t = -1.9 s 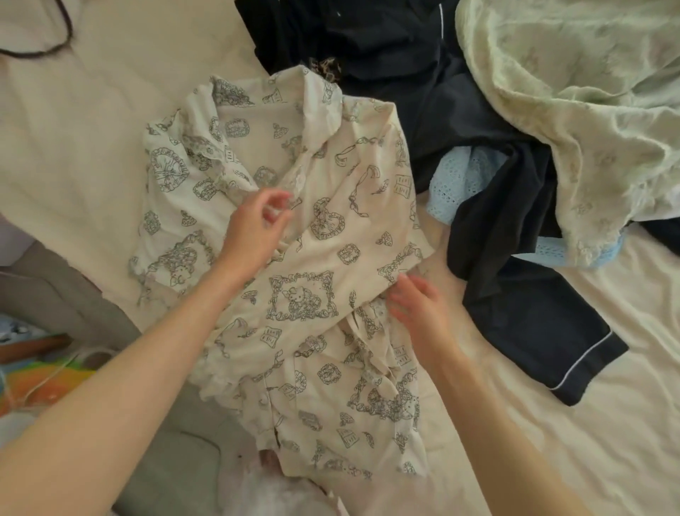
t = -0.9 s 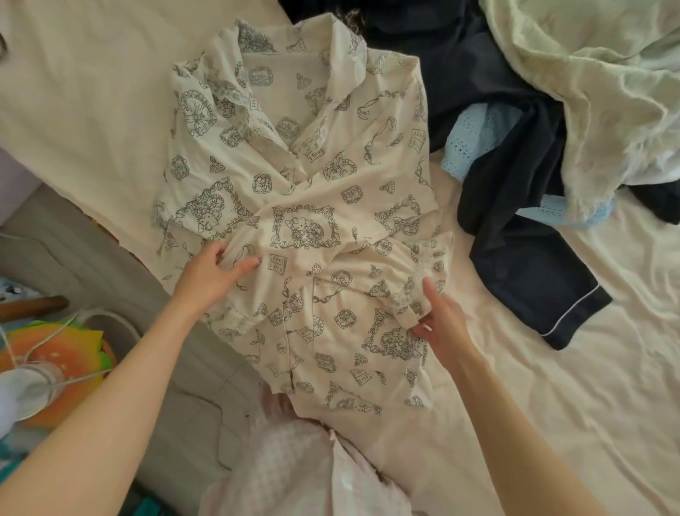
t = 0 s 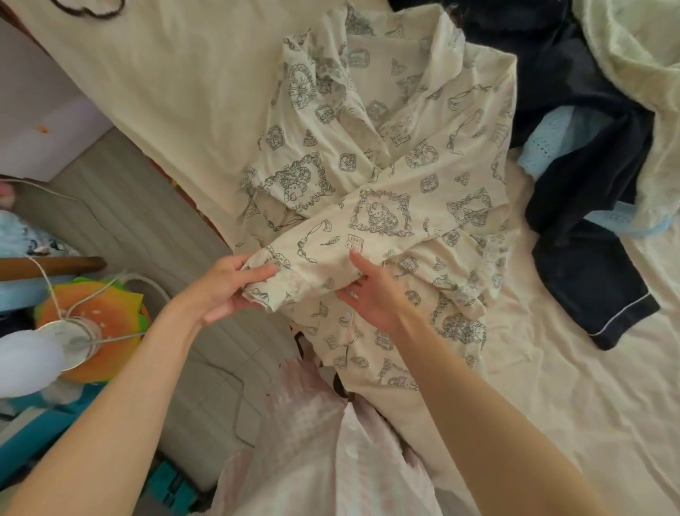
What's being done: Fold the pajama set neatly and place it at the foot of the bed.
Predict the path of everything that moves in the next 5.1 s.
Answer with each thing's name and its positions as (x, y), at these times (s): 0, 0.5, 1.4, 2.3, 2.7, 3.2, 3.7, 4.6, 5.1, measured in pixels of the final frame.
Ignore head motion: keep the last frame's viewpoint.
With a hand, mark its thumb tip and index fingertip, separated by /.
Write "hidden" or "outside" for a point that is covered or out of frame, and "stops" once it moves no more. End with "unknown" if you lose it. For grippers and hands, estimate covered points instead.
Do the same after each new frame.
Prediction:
cream patterned pajama top: (380, 207) (374, 212) (371, 219) (378, 256) (378, 259) (377, 259) (370, 264) stops
left hand: (275, 271)/(282, 264) (239, 265)/(226, 244) (246, 337)/(243, 334) (220, 385)/(226, 383) (194, 389)/(200, 381) (207, 395)/(213, 389) (213, 387)/(218, 380) (214, 383)/(220, 379) (208, 381)/(213, 373)
right hand: (346, 252)/(337, 259) (355, 306)/(351, 307) (459, 358)/(466, 363) (509, 380)/(486, 367) (493, 401)/(494, 401) (490, 415)/(493, 412) (345, 371)/(349, 361) (352, 368)/(351, 364) (334, 383)/(331, 380)

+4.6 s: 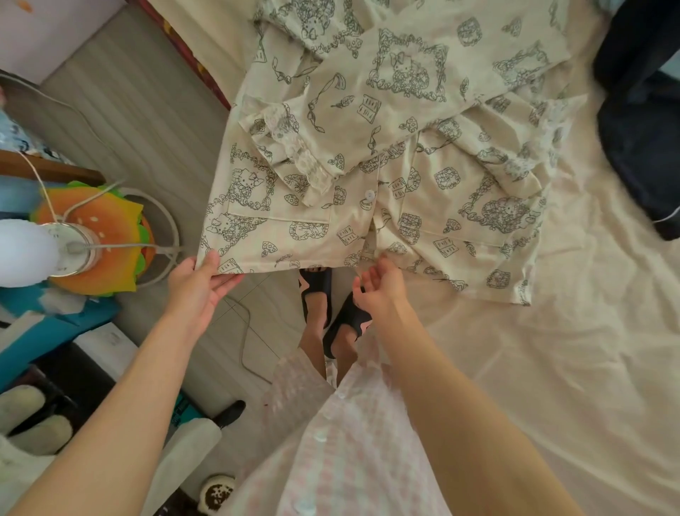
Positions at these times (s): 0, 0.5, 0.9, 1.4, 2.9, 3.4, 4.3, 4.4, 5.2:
cream patterned pajama top: (398, 117) (396, 119) (393, 119) (399, 117) (424, 163) outside outside outside (484, 103)
left hand: (215, 252)/(222, 248) (208, 248)/(214, 242) (208, 244)/(213, 241) (219, 246)/(225, 244) (178, 326)/(178, 318) outside (279, 42)/(290, 62) (273, 47)/(279, 52) (358, 76)/(342, 65)
right hand: (372, 254)/(369, 255) (351, 273)/(346, 275) (334, 251)/(327, 251) (361, 280)/(361, 279) (579, 375)/(568, 359) outside (572, 110)/(549, 118) (581, 118)/(565, 125) (485, 213)/(485, 190)

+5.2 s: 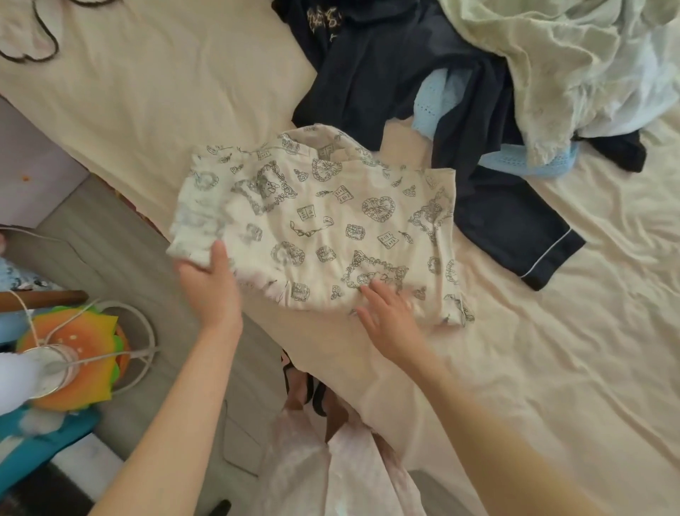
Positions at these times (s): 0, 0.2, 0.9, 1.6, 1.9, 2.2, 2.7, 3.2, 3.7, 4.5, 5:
cream patterned pajama top: (327, 229) (384, 214) (399, 243) (400, 257) (403, 291) (399, 246) (388, 251) (394, 248) (392, 248) (395, 325) outside
left hand: (215, 239)/(204, 234) (396, 244)/(390, 239) (335, 325)/(365, 300) (328, 334)/(359, 302) (336, 336)/(356, 309) (322, 202)/(307, 186) (379, 250)/(381, 221) (348, 234)/(335, 200) (341, 227)/(339, 228) (327, 273)/(326, 262) (507, 507)/(502, 495)
right hand: (360, 301)/(363, 280) (456, 263)/(422, 264) (471, 310)/(463, 313) (447, 324)/(445, 323) (472, 350)/(469, 350) (472, 218)/(462, 239) (398, 251)/(405, 226) (468, 244)/(461, 236) (439, 244)/(439, 251) (468, 336)/(461, 326) outside

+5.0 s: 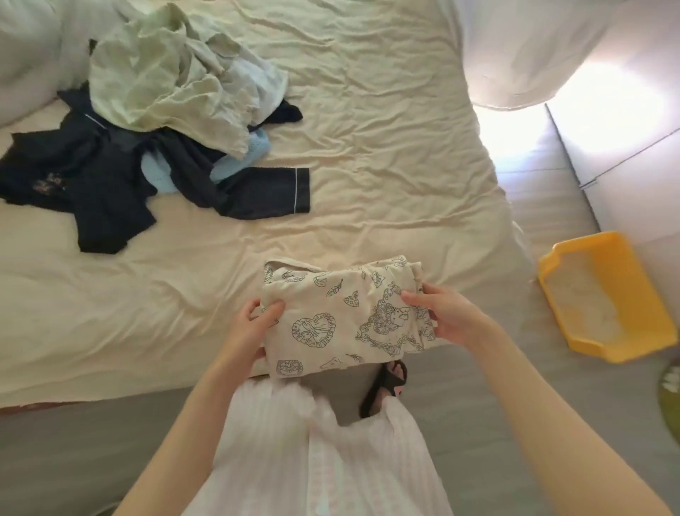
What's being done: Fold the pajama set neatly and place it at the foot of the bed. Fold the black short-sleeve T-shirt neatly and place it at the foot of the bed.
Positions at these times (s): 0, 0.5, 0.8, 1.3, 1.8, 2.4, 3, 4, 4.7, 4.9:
cream patterned pajama top: (345, 317) (594, 331) (654, 302) (616, 209) (502, 171) (457, 177) (457, 163) (457, 163) hidden hidden
left hand: (282, 301)/(279, 299) (553, 306)/(538, 299) (624, 273)/(608, 268) (594, 206)/(583, 208) (502, 191)/(493, 197) (461, 193)/(454, 202) (544, 274)/(514, 283) (493, 498)/(444, 501) (229, 506)/(173, 515) outside
right hand: (398, 297)/(394, 292) outside/(649, 321) outside outside/(659, 173) (517, 124)/(507, 129) (462, 130)/(456, 127) (525, 209)/(496, 199) (477, 406)/(427, 380) (235, 408)/(179, 380) (129, 430)/(78, 395)

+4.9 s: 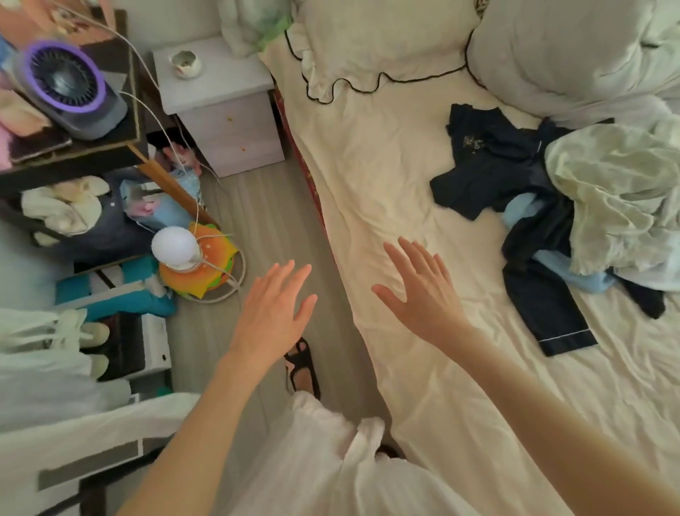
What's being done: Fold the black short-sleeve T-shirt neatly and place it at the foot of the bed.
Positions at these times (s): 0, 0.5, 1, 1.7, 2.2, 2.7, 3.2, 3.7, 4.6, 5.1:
black short-sleeve T-shirt: (476, 149) (476, 149) (476, 149) (462, 128) (413, 92) (381, 150) (368, 141) (456, 89) (434, 125) (452, 139)
left hand: (313, 293)/(306, 259) (335, 165)/(338, 149) (383, 174)/(389, 155) (382, 178)/(386, 166) (424, 87)/(428, 74) (392, 89)/(392, 94) (400, 43)/(407, 58) (444, 85)/(448, 64) (490, 53)/(485, 63) (472, 70)/(476, 47)
right hand: (375, 283)/(388, 241) (386, 181)/(406, 164) (439, 166)/(450, 157) (445, 140)/(443, 140) (472, 49)/(466, 41) (455, 113)/(451, 112) (375, 105)/(387, 120) outside (462, 96)/(475, 93) (500, 66)/(486, 62)

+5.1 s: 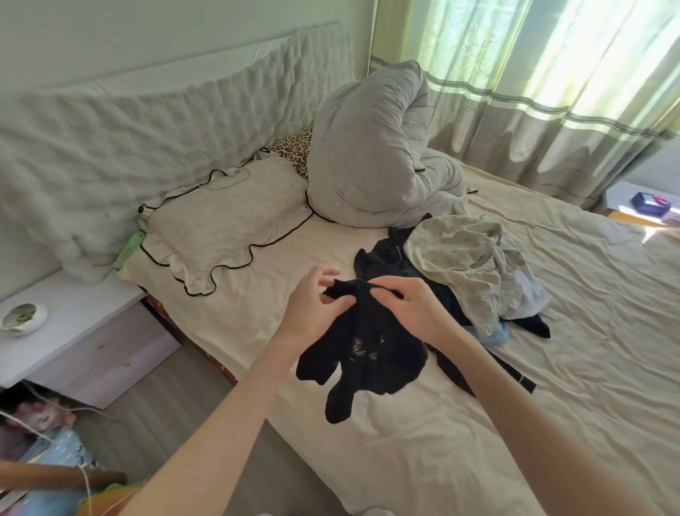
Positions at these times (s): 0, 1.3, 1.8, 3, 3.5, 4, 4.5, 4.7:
black short-sleeve T-shirt: (363, 343) (401, 384) (408, 438) (376, 397) (373, 397) stops
left hand: (351, 294)/(343, 273) (325, 368)/(332, 355) (329, 364)/(330, 371) (311, 356)/(313, 351) (283, 349)/(277, 354) (287, 369)/(288, 371) (293, 397)/(285, 397) (293, 397)/(286, 386)
right hand: (371, 288)/(358, 284) (476, 334)/(477, 342) (457, 339)/(481, 357) (362, 391)/(362, 370) (358, 392)/(362, 371) (345, 427)/(349, 404) (348, 423)/(347, 402) (387, 393)/(387, 387)

